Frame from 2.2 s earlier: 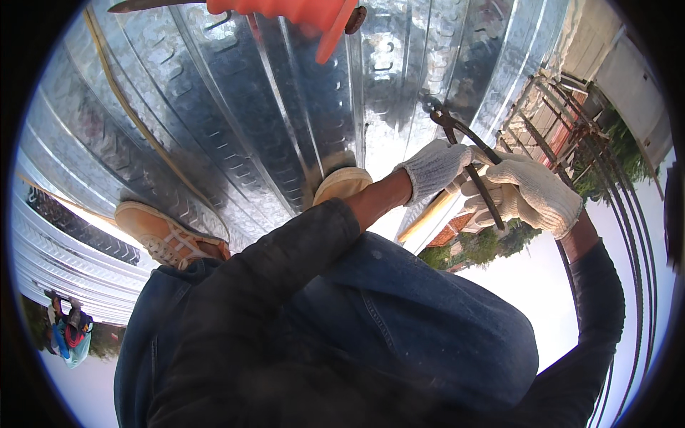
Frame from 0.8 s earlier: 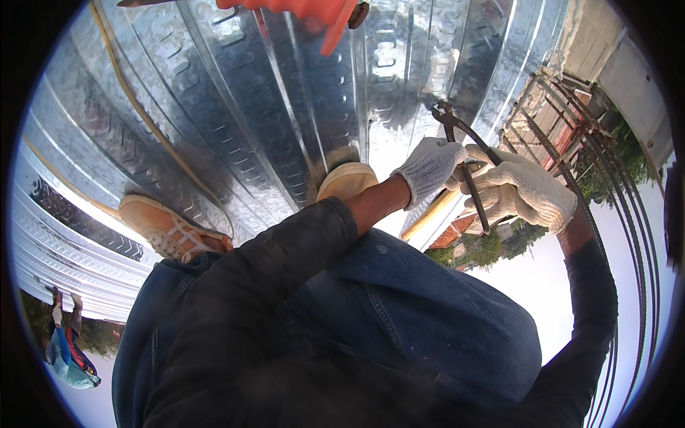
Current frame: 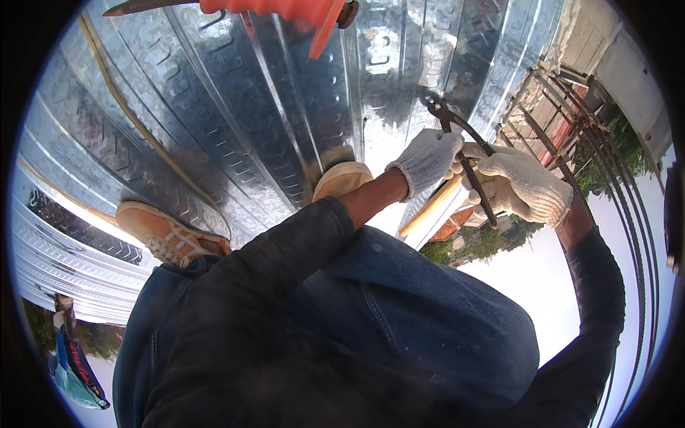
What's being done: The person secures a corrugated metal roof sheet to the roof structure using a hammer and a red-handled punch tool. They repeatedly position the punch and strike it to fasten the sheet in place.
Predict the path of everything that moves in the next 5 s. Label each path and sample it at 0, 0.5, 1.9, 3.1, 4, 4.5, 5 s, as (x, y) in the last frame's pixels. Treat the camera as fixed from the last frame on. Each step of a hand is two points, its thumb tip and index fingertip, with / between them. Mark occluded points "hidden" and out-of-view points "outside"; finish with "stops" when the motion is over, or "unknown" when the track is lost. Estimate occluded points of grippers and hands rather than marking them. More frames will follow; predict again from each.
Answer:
dark metal pincers: (456, 139) (457, 134) (433, 156) (456, 136) (452, 132) (450, 129) (447, 135)
left hand: (461, 140)/(459, 158) (495, 130)/(484, 160) (436, 148)/(426, 162) (456, 132)/(453, 156) (484, 130)/(480, 161) (484, 144)/(480, 157) (477, 148)/(461, 163)
right hand: (484, 157)/(469, 163) (478, 175)/(470, 171) (435, 196)/(424, 165) (485, 162)/(468, 161) (475, 168)/(463, 172) (469, 192)/(467, 174) (455, 177)/(444, 179)

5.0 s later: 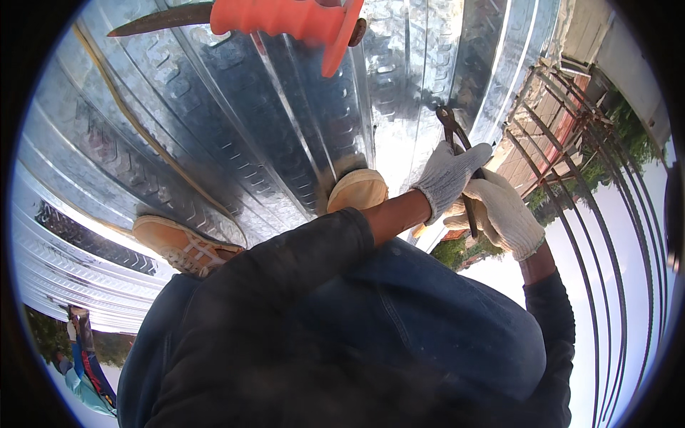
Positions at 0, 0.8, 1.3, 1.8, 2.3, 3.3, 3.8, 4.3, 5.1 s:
dark metal pincers: (456, 139) (464, 140) (471, 138) (466, 138) (464, 138) (460, 130) (457, 140) (459, 136) (399, 205)
red-handled chisel punch: (265, 18) (265, 18) (265, 18) (265, 18) (265, 18) (265, 18) (265, 18) (265, 18) (285, 19)
left hand: (485, 150)/(470, 165) (464, 138)/(473, 154) (469, 132)/(478, 155) (464, 135)/(471, 152) (459, 127)/(470, 147) (485, 138)/(483, 158) (458, 136)/(466, 149) (458, 131)/(462, 144) (287, 40)/outside
right hand: (466, 180)/(455, 182) (492, 161)/(478, 164) (487, 161)/(474, 168) (485, 162)/(471, 165) (479, 152)/(467, 165) (491, 176)/(484, 183) (487, 167)/(471, 169) (480, 166)/(462, 165) (394, 223)/(404, 203)

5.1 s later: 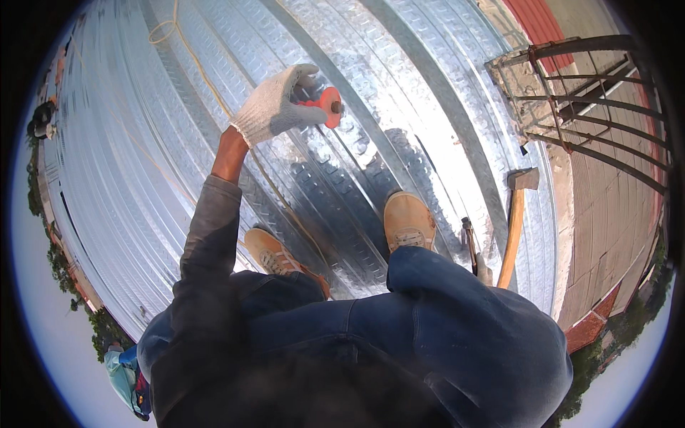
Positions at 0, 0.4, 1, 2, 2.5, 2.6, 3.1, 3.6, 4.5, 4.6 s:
red-handled chisel punch: (317, 108) (311, 118) (419, 94) (426, 97) (431, 92) (438, 87) (426, 92) stops
wooden-handled hatchet hammer: (517, 214) (512, 207) (514, 209) (502, 178) (469, 132) (476, 108) (397, 1) (427, 68) (416, 13) (421, 50)
left hand: (321, 117)/(316, 72) (313, 122)/(312, 101) (434, 90)/(429, 88) (435, 90)/(421, 73) (440, 83)/(439, 79) (439, 81)/(438, 75) (431, 86)/(430, 79) (429, 89)/(426, 84) (440, 92)/(438, 86) (432, 89)/(432, 85)
right hand: (473, 274)/(479, 253) (493, 255)/(506, 237) (503, 225)/(520, 211) (483, 211)/(497, 198) (456, 159)/(468, 140) (468, 135)/(481, 110) (414, 46)/outside (443, 83)/(429, 47) (423, 39)/(407, 3) (430, 57)/(411, 25)

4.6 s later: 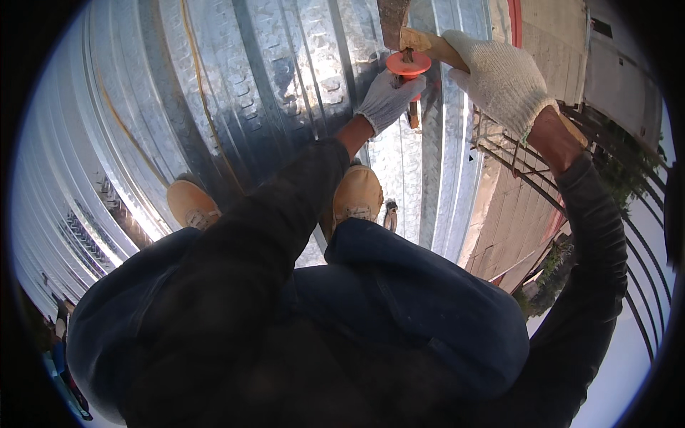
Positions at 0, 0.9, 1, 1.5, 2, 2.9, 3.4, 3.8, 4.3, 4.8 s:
dark metal pincers: (391, 216) (391, 216) (391, 216) (391, 216) (391, 216) (377, 220) (386, 215) (432, 194) (436, 171) (438, 164)
red-handled chisel punch: (411, 83) (409, 83) (408, 81) (410, 80) (401, 80) (381, 40) (314, 7) (305, 24) (311, 32) (316, 38)
wooden-handled hatchet hammer: (437, 47) (453, 15) (455, 13) (453, 45) (415, 210) (413, 233) stops
left hand: (424, 83)/(420, 76) (421, 82)/(415, 84) (419, 81)/(413, 83) (421, 79)/(413, 77) (415, 72)/(402, 72) (410, 15)/(396, 17) (332, 12)/outside (337, 21)/(327, 5) (351, 24)/(339, 11) (353, 31)/(342, 8)
right hand: (451, 63)/(450, 27) (461, 42)/(462, 13) (454, 42)/(453, 13) (461, 74)/(472, 48) (400, 234)/(410, 224) (376, 237)/(390, 226) (380, 238)/(386, 228) (428, 208)/(420, 213) (437, 186)/(429, 186) (441, 167)/(437, 168)

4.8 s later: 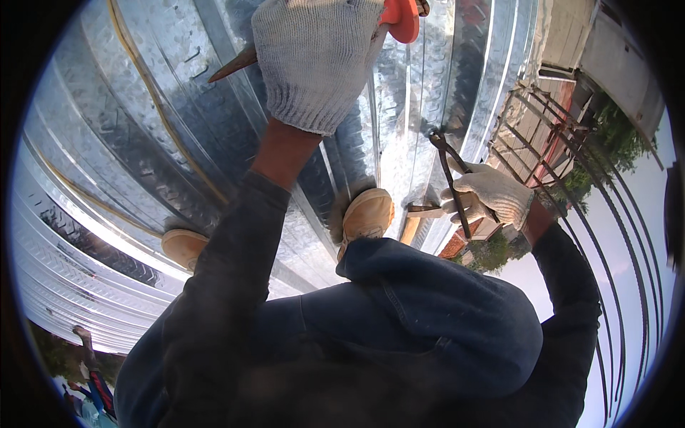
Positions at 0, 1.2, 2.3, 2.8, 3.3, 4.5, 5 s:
dark metal pincers: (452, 171) (459, 166) (422, 196) (403, 218) stops
red-handled chisel punch: (326, 34) (325, 32) (315, 9) (447, 156) (418, 171) (407, 163) (418, 164)
wooden-handled hatchet hammer: (415, 220) (415, 220) (415, 220) (415, 220) (398, 208) (400, 239) (408, 240)
left hand: (386, 29)/outside (390, 30)/outside (363, 6)/outside (442, 170)/(454, 164) (417, 184)/(420, 181) (397, 181)/(411, 171) (410, 182)/(423, 171)
right hand: (457, 182)/(449, 173) (461, 180)/(453, 161) (422, 213)/(413, 190) (401, 229)/(413, 219) (393, 222)/(407, 211) (383, 244)/(377, 243) (393, 243)/(389, 239)

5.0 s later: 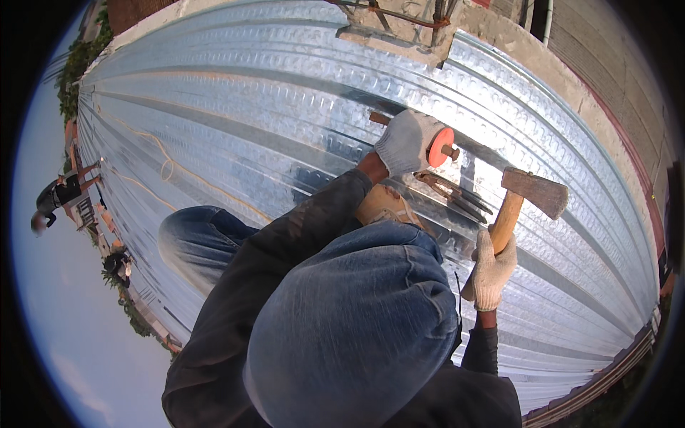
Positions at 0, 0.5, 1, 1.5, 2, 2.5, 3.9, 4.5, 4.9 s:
dark metal pincers: (454, 194) (454, 194) (454, 194) (454, 194) (454, 194) (454, 194) (383, 139) (375, 117) (360, 115)
red-handled chisel punch: (417, 137) (416, 139) (414, 138) (417, 138) (414, 139) (418, 143) (299, 130) stops
wooden-handled hatchet hammer: (507, 217) (473, 197) (512, 218) (467, 205) (486, 205) (504, 216) hidden (457, 196) (457, 196)
left hand: (442, 156)/(442, 135) (439, 153)/(438, 138) (438, 156)/(436, 140) (442, 157)/(438, 141) (435, 151)/(434, 141) (437, 153)/(437, 148) (389, 128)/(419, 126) (403, 112)/(420, 113) (393, 107)/(402, 101)
right hand: (485, 231)/(491, 230) (459, 214)/(469, 217) (478, 228)/(480, 234) (447, 223)/(459, 226) (472, 226)/(482, 231) (489, 235)/(502, 235) (415, 146)/(434, 149) (387, 94)/(403, 80) (369, 93)/(363, 89)

